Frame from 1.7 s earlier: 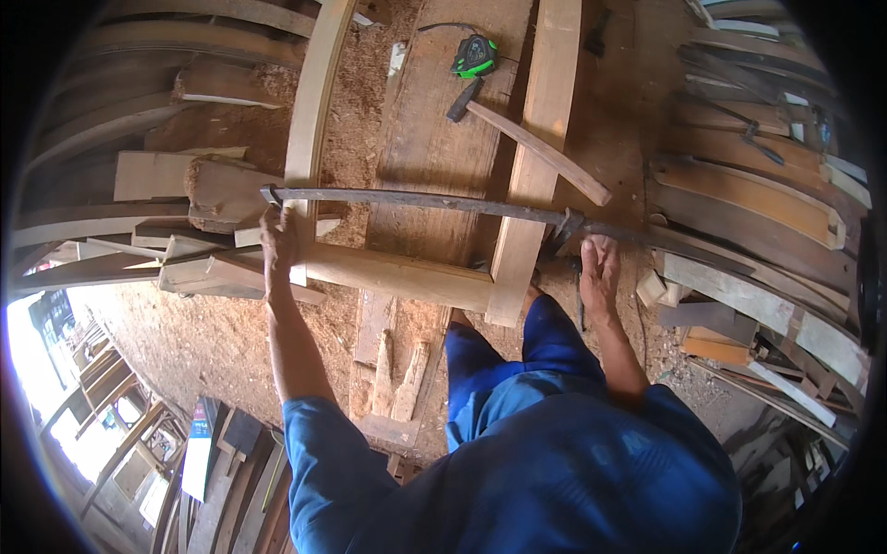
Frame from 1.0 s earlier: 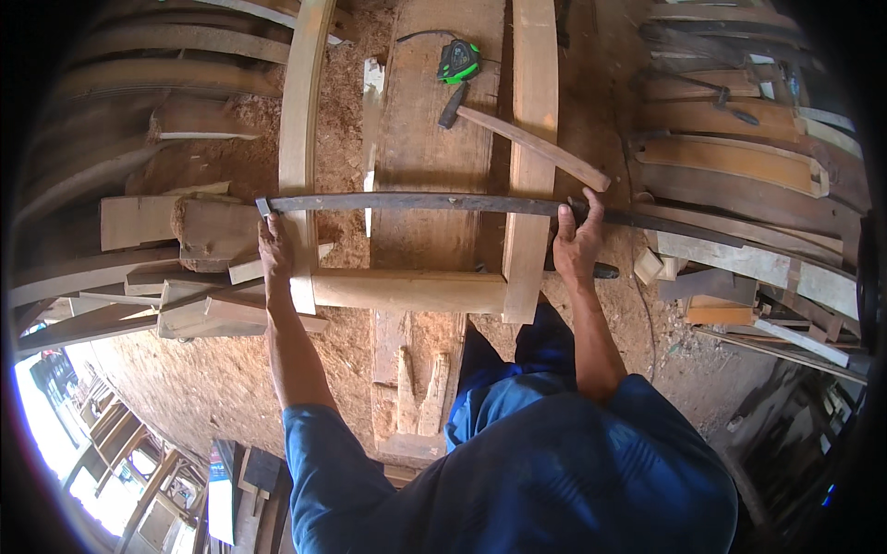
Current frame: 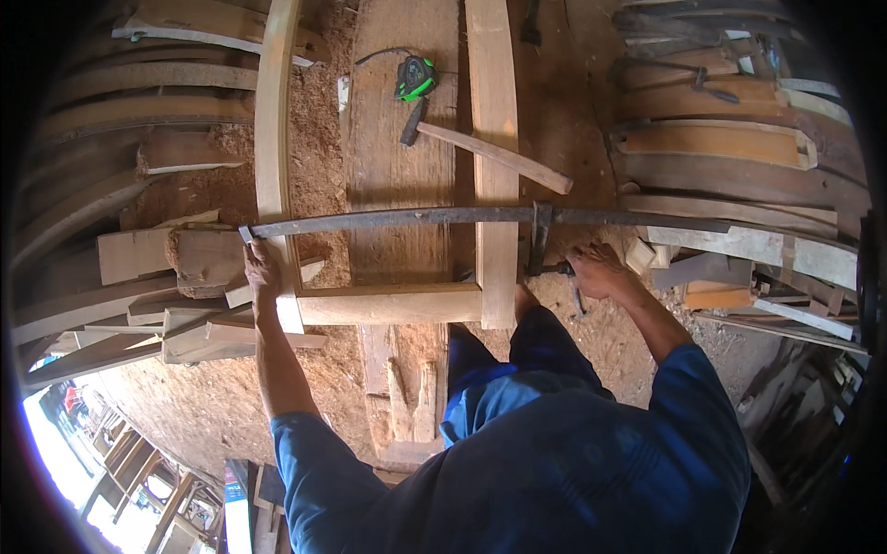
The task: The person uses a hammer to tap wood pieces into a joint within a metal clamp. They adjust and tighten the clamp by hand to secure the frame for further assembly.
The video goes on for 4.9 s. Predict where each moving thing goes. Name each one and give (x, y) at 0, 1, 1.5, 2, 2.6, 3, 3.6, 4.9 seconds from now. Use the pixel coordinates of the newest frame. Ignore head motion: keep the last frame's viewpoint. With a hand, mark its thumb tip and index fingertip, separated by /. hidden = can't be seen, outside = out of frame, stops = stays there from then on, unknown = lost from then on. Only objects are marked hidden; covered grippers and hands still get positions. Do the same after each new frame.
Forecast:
right hand: (580, 268)/(576, 253) (536, 218)/(556, 195) (540, 222)/(550, 206) (539, 223)/(552, 205) (539, 233)/(563, 200) (587, 280)/(574, 253) (583, 274)/(576, 260) (570, 279)/(579, 256)

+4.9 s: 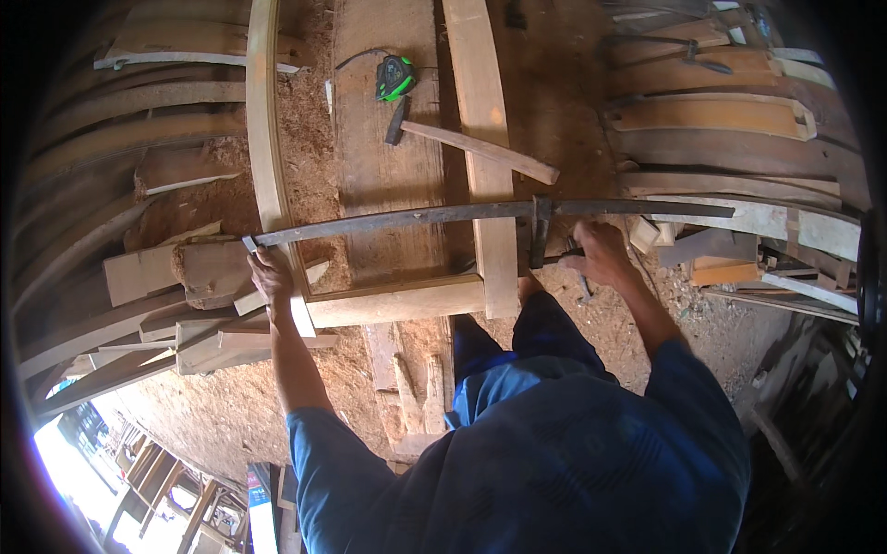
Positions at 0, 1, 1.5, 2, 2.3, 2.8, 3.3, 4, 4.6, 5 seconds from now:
long metal bar clamp: (460, 212) (459, 211) (461, 207) (456, 211) (451, 219) (451, 221) (445, 220) (444, 216) (439, 217) (448, 216)
left hand: (260, 247)/(260, 252) (267, 248)/(267, 253) (265, 245)/(260, 252) (270, 240)/(264, 245) (264, 243)/(263, 256) (274, 262)/(262, 257) (281, 280)/(265, 265) (264, 256)/(257, 258) stops
right hand: (570, 263)/(577, 240) (537, 212)/(551, 182) (546, 228)/(560, 206) (521, 231)/(537, 213) (520, 242)/(539, 225) (532, 232)/(530, 242) (555, 296)/(565, 270) (559, 300)/(566, 277) (556, 294)/(556, 275) (570, 300)/(575, 285)

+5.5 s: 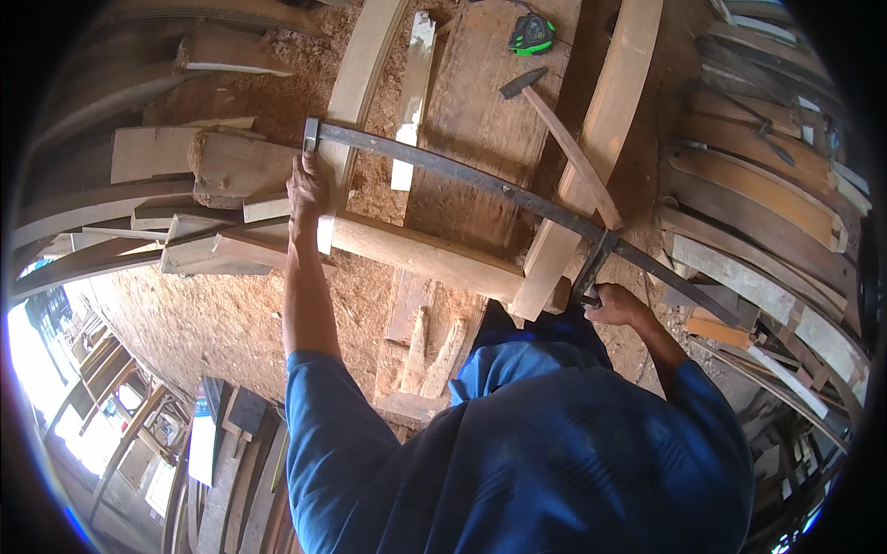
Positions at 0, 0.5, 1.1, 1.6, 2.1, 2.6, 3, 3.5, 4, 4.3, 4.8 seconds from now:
long metal bar clamp: (524, 198) (527, 200) (524, 200) (520, 200) (521, 197) (525, 195) (512, 179) (508, 169) (492, 177) stops
hammer with wooden handle: (568, 145) (568, 145) (568, 145) (568, 145) (568, 145) (568, 145) (568, 145) (568, 145) (550, 134) (558, 120) (395, 316)
rectangular wooden frame: (428, 256) (428, 256) (428, 256) (428, 256) (428, 256) (428, 256) (428, 256) (415, 243) (416, 244) (420, 237) (430, 224)
left hand: (308, 151)/(311, 161) (309, 149)/(312, 158) (304, 152)/(305, 161) (296, 154)/(299, 161) (299, 150)/(301, 158) (304, 150)/(296, 156) (469, 285)/(467, 290) (500, 278)/(512, 273) (497, 274)/(501, 269) (504, 270)/(508, 265) (539, 269)/(532, 264)
right hand: (591, 319)/(594, 304) (583, 322)/(590, 311) (590, 308)/(592, 284) (582, 295)/(590, 278) (582, 315)/(589, 295) (591, 322)/(594, 301) (590, 304)/(598, 293) (584, 298)/(590, 283) (575, 193)/(580, 162) (563, 147)/(570, 130) (416, 328)/(399, 306)

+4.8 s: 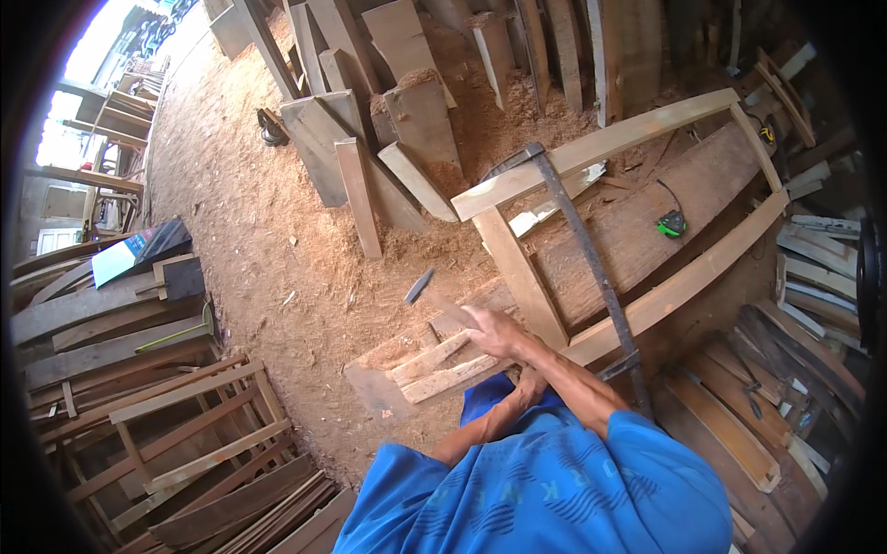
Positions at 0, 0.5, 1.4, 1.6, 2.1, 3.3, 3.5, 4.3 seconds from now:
hammer with wooden handle: (455, 312) (438, 281) (508, 302) (593, 338) (584, 371) (523, 372) (519, 369) (612, 295)
left hand: (559, 367)/(556, 361) (565, 365)/(565, 357) (549, 361)/(553, 354) (545, 360)/(548, 349) (543, 353)/(545, 344) (547, 361)/(543, 352) (545, 361)/(540, 353) (539, 349)/(540, 349)
right hand: (474, 328)/(471, 305) (454, 294)/(451, 285) (519, 330)/(527, 323) (593, 360)/(596, 360) (595, 389)/(593, 382) (541, 399)/(545, 373) (537, 398)/(541, 374) (619, 323)/(628, 306)

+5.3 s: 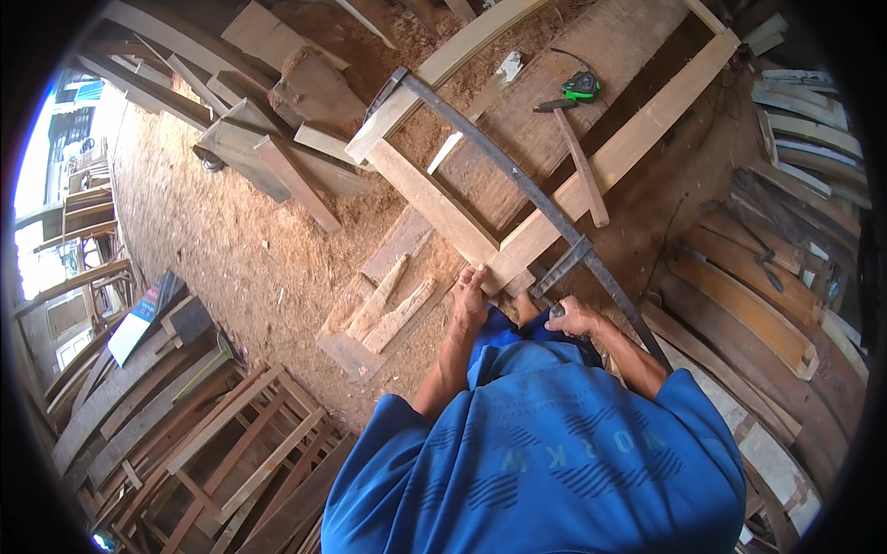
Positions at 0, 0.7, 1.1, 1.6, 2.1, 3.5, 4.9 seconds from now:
left hand: (482, 267)/(483, 272) (481, 269)/(486, 266) (511, 279)/(500, 271) (511, 282)/(495, 274) (511, 283)/(491, 278) (483, 268)/(483, 270) (482, 266)/(481, 268)
right hand: (549, 330)/(558, 326) (539, 317)/(551, 301) (545, 312)/(555, 304) (545, 316)/(555, 306) (543, 317)/(553, 309) (554, 331)/(560, 321) (555, 332)/(559, 325)

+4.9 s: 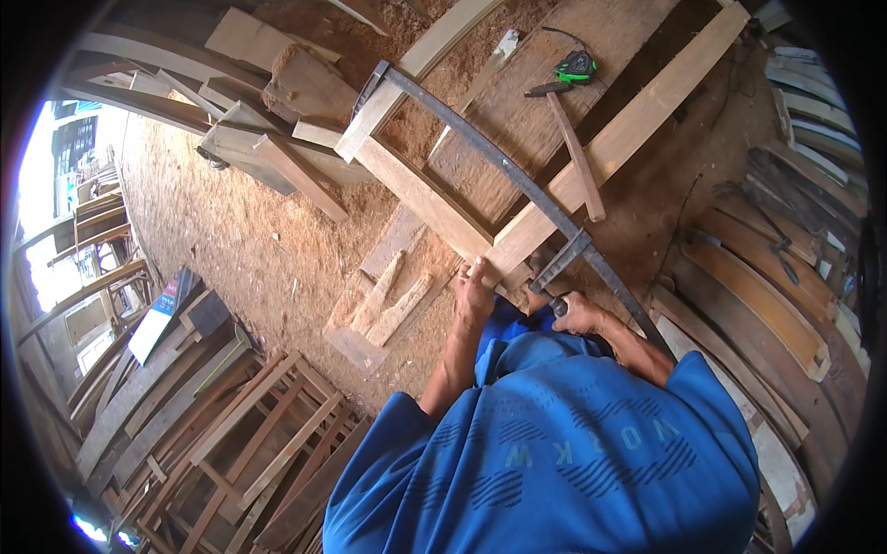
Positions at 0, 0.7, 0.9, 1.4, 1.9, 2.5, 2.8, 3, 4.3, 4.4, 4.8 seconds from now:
hammer with wooden handle: (574, 145) (565, 134) (567, 190) (536, 291) (525, 281) (546, 267) (665, 192) (640, 171) (398, 162) (389, 162) (390, 168)
rectangular wooden frame: (424, 199) (428, 197) (431, 191) (442, 191) (433, 189) (433, 190) (437, 189) (426, 197) (455, 195) stops
left hand: (480, 259)/(479, 260) (484, 255)/(489, 256) (487, 253)/(494, 255) (497, 250)/(503, 255) (489, 251)/(495, 252) (495, 249)/(500, 252) (490, 245)/(501, 261) (477, 247)/(492, 263) (376, 159)/(388, 165) stops
right hand: (557, 324)/(561, 316) (566, 153)/(577, 142) (559, 218)/(573, 203) (534, 314)/(539, 314) (530, 305)/(541, 310) (555, 291)/(552, 294) (634, 196)/(642, 208) (627, 164)/(635, 179) (420, 178)/(410, 150) (411, 179)/(397, 147) (411, 190)/(408, 156)

